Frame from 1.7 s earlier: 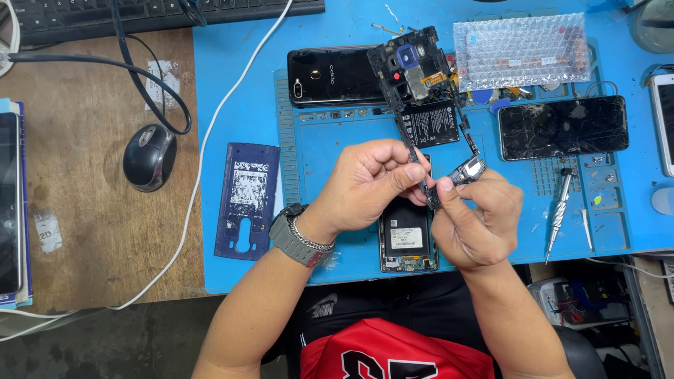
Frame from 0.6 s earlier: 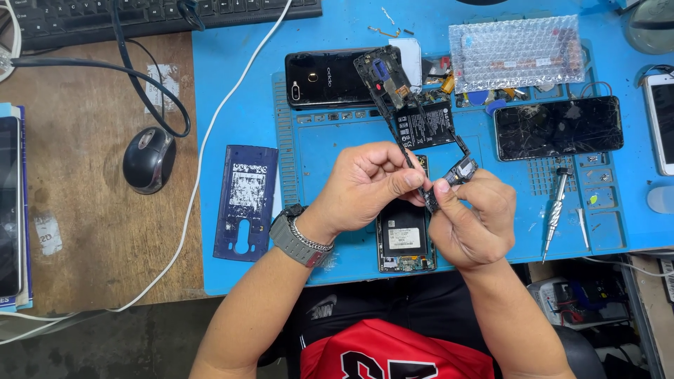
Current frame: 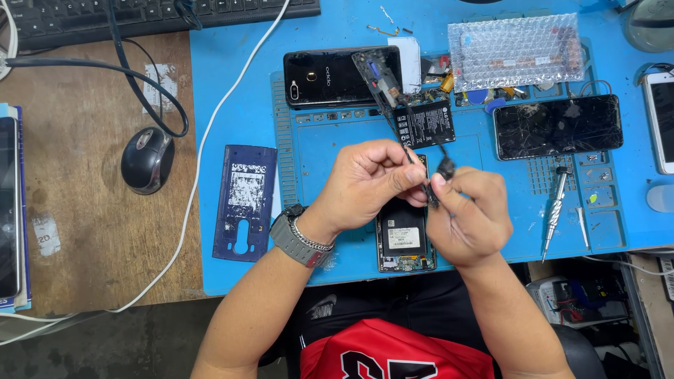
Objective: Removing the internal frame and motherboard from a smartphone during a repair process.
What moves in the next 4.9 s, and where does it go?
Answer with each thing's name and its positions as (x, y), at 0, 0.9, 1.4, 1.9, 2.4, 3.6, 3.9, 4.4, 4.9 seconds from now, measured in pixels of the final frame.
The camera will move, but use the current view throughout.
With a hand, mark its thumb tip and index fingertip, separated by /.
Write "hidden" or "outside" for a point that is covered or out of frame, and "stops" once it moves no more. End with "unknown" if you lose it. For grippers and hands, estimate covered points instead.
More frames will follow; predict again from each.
black plastic phone midframe: (400, 122) (372, 189) (373, 190) (376, 189) (374, 187) (438, 116) (445, 120) (440, 135) (440, 149)
left hand: (421, 167)/(419, 173) (414, 170)/(411, 164) (411, 170)/(412, 167) (417, 171)/(414, 165) (416, 171)/(413, 162) (419, 197)/(421, 190) (419, 191)/(420, 187) (427, 196)/(419, 189) (432, 197)/(418, 191)
right hand: (436, 175)/(434, 178) (435, 178)/(429, 178) (431, 181)/(429, 184) (434, 180)/(431, 175) (432, 178)/(431, 180) (462, 210)/(447, 212) (460, 207)/(446, 215) (458, 206)/(445, 219) (461, 212)/(450, 219)

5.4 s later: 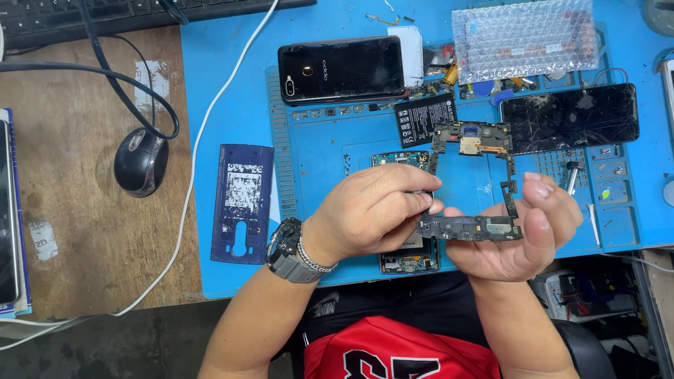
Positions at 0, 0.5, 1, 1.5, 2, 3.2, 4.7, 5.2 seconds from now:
black plastic phone midframe: (472, 177) (482, 154) (475, 144) (466, 135) (429, 153) (419, 128) (317, 165) (288, 182)
left hand: (432, 210)/(426, 202) (429, 210)/(426, 202) (427, 215)/(420, 206) (421, 220)/(417, 214) (400, 207)/(406, 193) (341, 110)/(355, 111) (242, 90)/(216, 142) (266, 98)/(252, 134)
right hand: (446, 222)/(534, 215) (462, 251)/(521, 225) (446, 254)/(512, 217) (444, 254)/(493, 213) (479, 183)/(472, 167) (486, 159)/(472, 151) (374, 207)/(384, 194) (318, 249)/(330, 239)

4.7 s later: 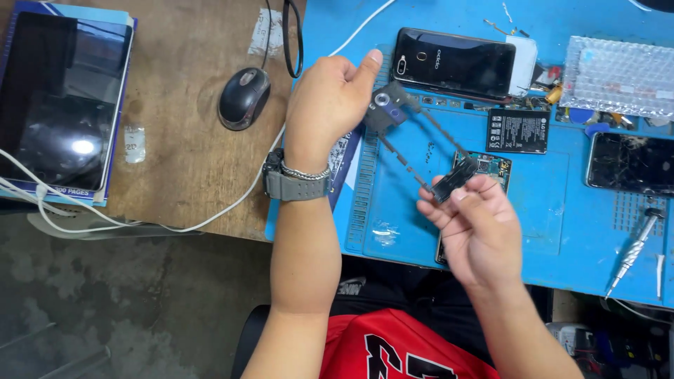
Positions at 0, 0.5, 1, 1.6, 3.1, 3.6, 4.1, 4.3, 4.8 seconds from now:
black plastic phone midframe: (419, 141) (388, 149) (379, 139) stops
opened smartphone with exposed motherboard: (474, 208) (474, 208) (474, 208) (474, 208) (474, 208) (474, 208) (474, 208) (475, 209) (513, 211)
left hand: (376, 53)/(338, 94) (392, 67)/(362, 98) (446, 132)/(452, 122) (443, 156)/(448, 161) (456, 156)/(449, 158) (462, 163)/(454, 156) (454, 163)/(454, 160) (466, 156)/(453, 158) (504, 158)/(492, 160)
right hand: (455, 196)/(469, 186) (388, 221)/(401, 215) (469, 277)/(473, 269) (438, 264)/(516, 240) (485, 279)/(506, 255) (492, 277)/(473, 280) (487, 277)/(470, 281) (481, 277)/(473, 285) (474, 273)/(480, 285)

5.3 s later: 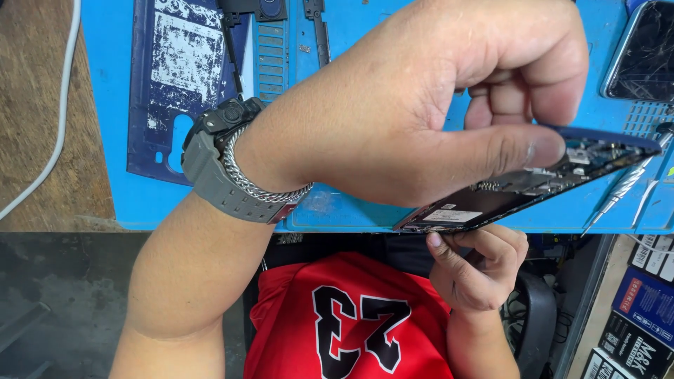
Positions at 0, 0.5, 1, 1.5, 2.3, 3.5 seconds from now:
opened smartphone with exposed motherboard: (521, 181) (477, 164) (496, 207) (500, 206) (469, 209) (447, 181)
left hand: (535, 91)/(542, 82) (476, 32)/(484, 52) (495, 70)/(499, 98) (491, 82)/(489, 108) (467, 88)/(469, 114) (446, 94)/(448, 99)
right hand: (439, 227)/(434, 241) (485, 269)/(493, 253) (535, 332)/(550, 320) (561, 337)/(573, 322) (500, 319)/(509, 309) (457, 263)/(455, 261)

